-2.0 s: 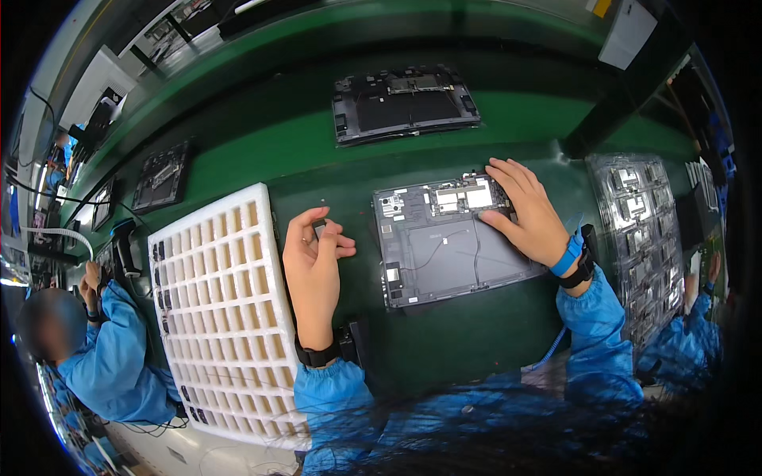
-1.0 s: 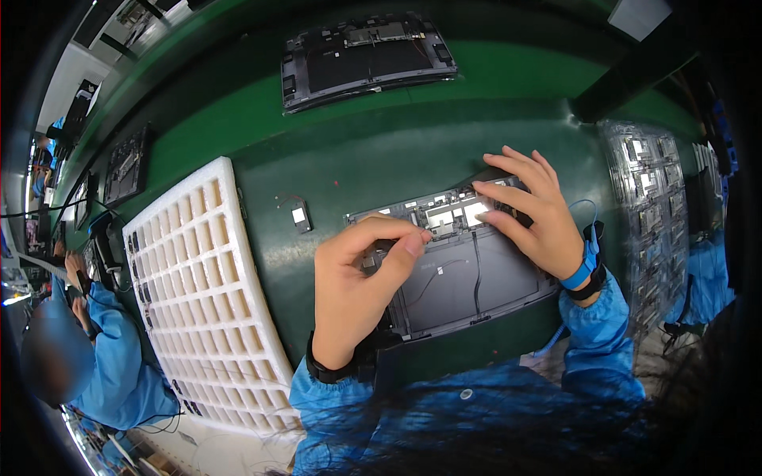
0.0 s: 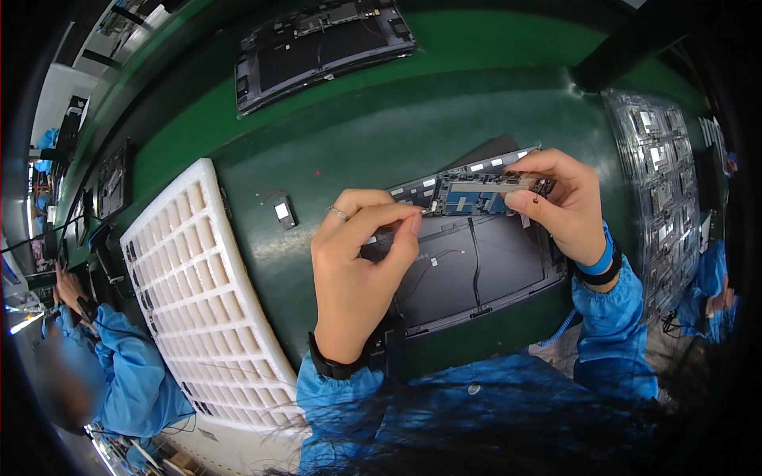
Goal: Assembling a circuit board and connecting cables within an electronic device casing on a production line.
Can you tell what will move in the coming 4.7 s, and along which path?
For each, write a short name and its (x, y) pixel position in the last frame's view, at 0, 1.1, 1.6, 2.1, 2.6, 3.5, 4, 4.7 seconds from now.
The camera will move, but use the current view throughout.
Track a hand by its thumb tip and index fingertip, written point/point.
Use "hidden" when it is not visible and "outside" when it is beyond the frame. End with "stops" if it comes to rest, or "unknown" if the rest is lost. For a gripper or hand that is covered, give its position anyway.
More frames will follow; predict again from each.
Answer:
long circuit board: (488, 195) (493, 201) (496, 199) (497, 207) (497, 209) (496, 211) (497, 213) (498, 187)
left hand: (406, 222)/(405, 207) (419, 217)/(423, 210) (428, 225)/(431, 217) (431, 230)/(431, 223) (430, 232)/(429, 222) (432, 234)/(431, 234) (434, 236)/(434, 238) (452, 257)/(456, 244)
right hand: (512, 203)/(508, 169) (512, 208)/(507, 175) (515, 203)/(511, 171) (516, 213)/(512, 182) (518, 211)/(513, 180) (516, 210)/(510, 179) (514, 211)/(507, 183) (520, 188)/(511, 156)

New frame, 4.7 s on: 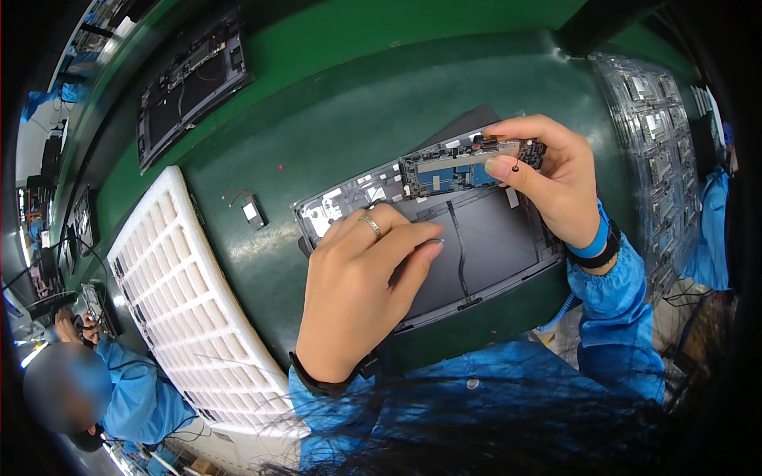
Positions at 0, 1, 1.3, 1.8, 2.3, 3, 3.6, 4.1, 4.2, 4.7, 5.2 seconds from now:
gray tablet casing: (438, 226) (438, 226) (438, 226) (438, 226) (438, 226) (438, 226) (438, 226) (438, 226) (438, 226) (437, 233) (363, 60)
long circuit board: (470, 168) (473, 167) (477, 169) (476, 188) (471, 193) (470, 198) (466, 202) (475, 212) (479, 207) (450, 200) (368, 23)
small black speaker with white plug: hidden hidden hidden (367, 260) (372, 256) hidden hidden (369, 236) (371, 244) (331, 242) (263, 59)
left hand: (425, 249)/(427, 235) (400, 235)/(410, 214) (398, 234)/(405, 216) (399, 231)/(402, 217) (399, 236)/(396, 223) (401, 229)/(402, 233) (392, 235)/(395, 236) (401, 240)/(389, 187) (412, 247)/(399, 200) (458, 308)/(460, 254) (388, 128)/(403, 86)
right hand: (495, 168)/(483, 132) (499, 167)/(489, 133) (501, 171)/(493, 135) (500, 183)/(492, 148) (496, 186)/(488, 152) (494, 193)/(484, 160) (486, 194)/(476, 164) (490, 186)/(479, 150) (490, 185)/(479, 151) (481, 172)/(473, 119) (509, 108)/(523, 50)

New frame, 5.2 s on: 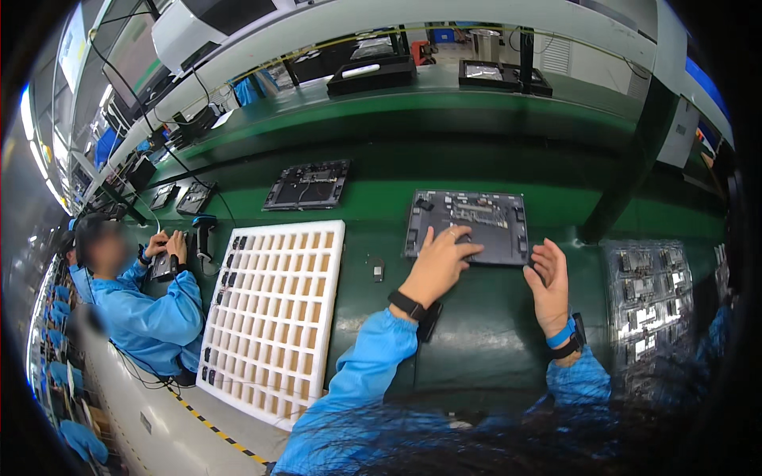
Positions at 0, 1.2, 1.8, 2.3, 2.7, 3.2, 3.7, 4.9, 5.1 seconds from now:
gray tablet casing: (467, 228) (420, 178) stops
long circuit board: (476, 211) (375, 167) stops
small black speaker with white plug: (424, 205) (386, 160) stops
left hand: (465, 269)/(480, 249) (473, 191)/(476, 181) (415, 312)/(413, 328) (418, 343)/(417, 358) (377, 260)/(379, 266) (374, 221)/(375, 231) (301, 204)/(321, 179) (367, 287)/(368, 276) (388, 293)/(389, 281)
right hand: (528, 271)/(544, 240) (467, 339)/(464, 322) (473, 323)/(468, 313) (479, 328)/(474, 318) (488, 339)/(485, 328) (487, 329)/(483, 323) (465, 331)/(460, 324) (482, 322)/(480, 317) (482, 319)/(480, 314)

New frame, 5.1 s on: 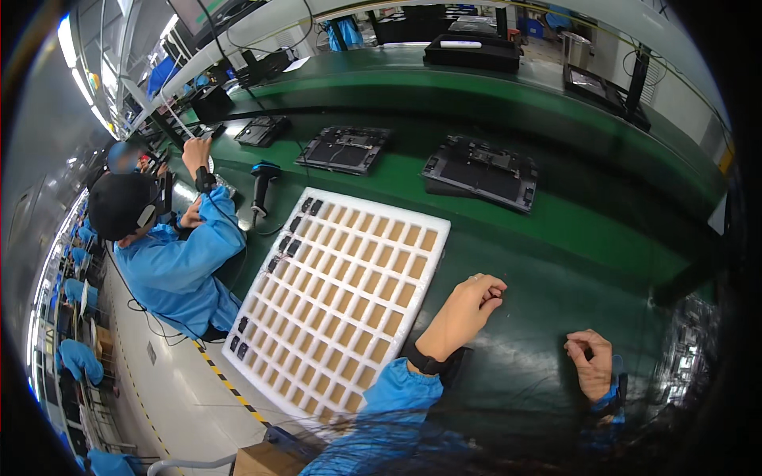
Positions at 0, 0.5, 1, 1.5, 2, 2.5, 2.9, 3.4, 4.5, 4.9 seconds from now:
small speaker with white label and wires: (499, 274) (499, 274) (499, 274) (478, 290) (458, 304) (450, 298) (457, 305) (479, 288) (465, 293) hidden
left hand: (498, 298)/(502, 286) (479, 279)/(477, 267) (478, 274)/(473, 266) (489, 282)/(488, 279) (459, 322)/(462, 296) (455, 304)/(453, 293) (465, 310)/(466, 299) (480, 298)/(486, 272) (465, 302)/(467, 281) (473, 322)/(476, 297)
right hand: (571, 345)/(571, 339) (569, 345)/(569, 341) (569, 346)/(569, 340) (569, 349)/(569, 342) (558, 349)/(555, 343) (555, 351)/(552, 347) (553, 354)/(550, 347) (566, 348)/(567, 343) (636, 448)/(645, 453) (629, 450)/(639, 454)

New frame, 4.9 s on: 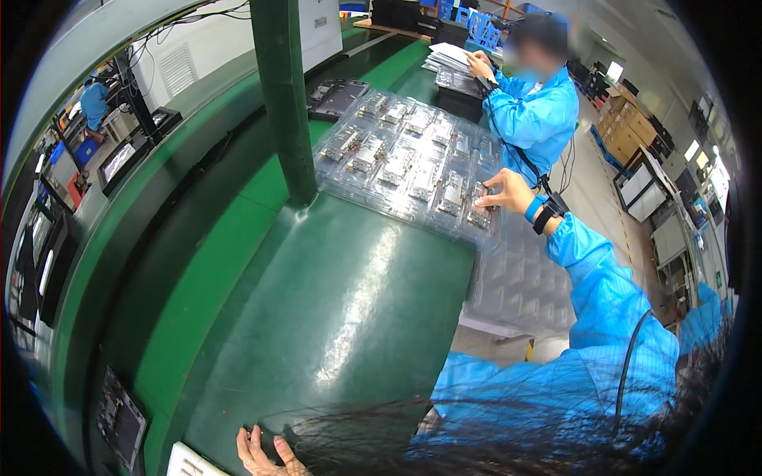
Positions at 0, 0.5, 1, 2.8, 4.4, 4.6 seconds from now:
right hand: (478, 205)/(488, 185) (469, 191)/(476, 174) (459, 189)/(461, 172) (406, 160)/(406, 148) (365, 154)/(378, 134) (381, 157)/(390, 137)

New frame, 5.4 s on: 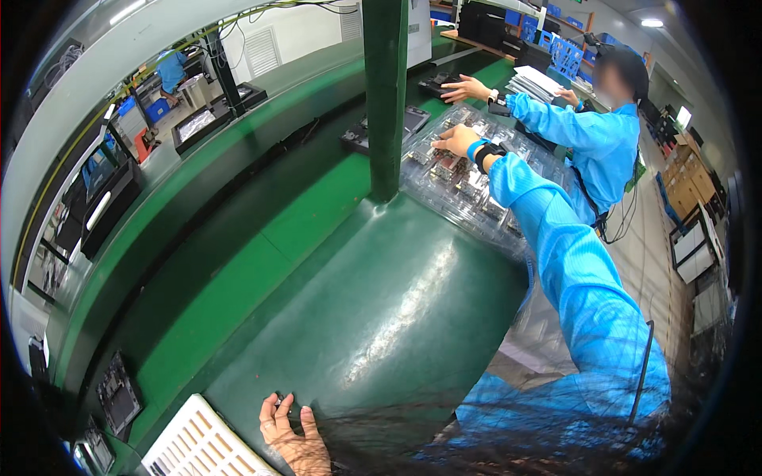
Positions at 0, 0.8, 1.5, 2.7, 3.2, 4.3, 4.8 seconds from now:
left hand: (304, 409)/(285, 396) (300, 408)/(282, 398) (296, 409)/(279, 398) (292, 416)/(275, 408) (299, 411)/(283, 399) (296, 415)/(281, 403) (294, 415)/(279, 403)
right hand: (432, 148)/(442, 138) (487, 130)/(491, 129) (514, 152)/(518, 148) (469, 144)/(477, 139) (494, 145)/(503, 133) (479, 134)/(488, 117) (478, 136)/(485, 118)

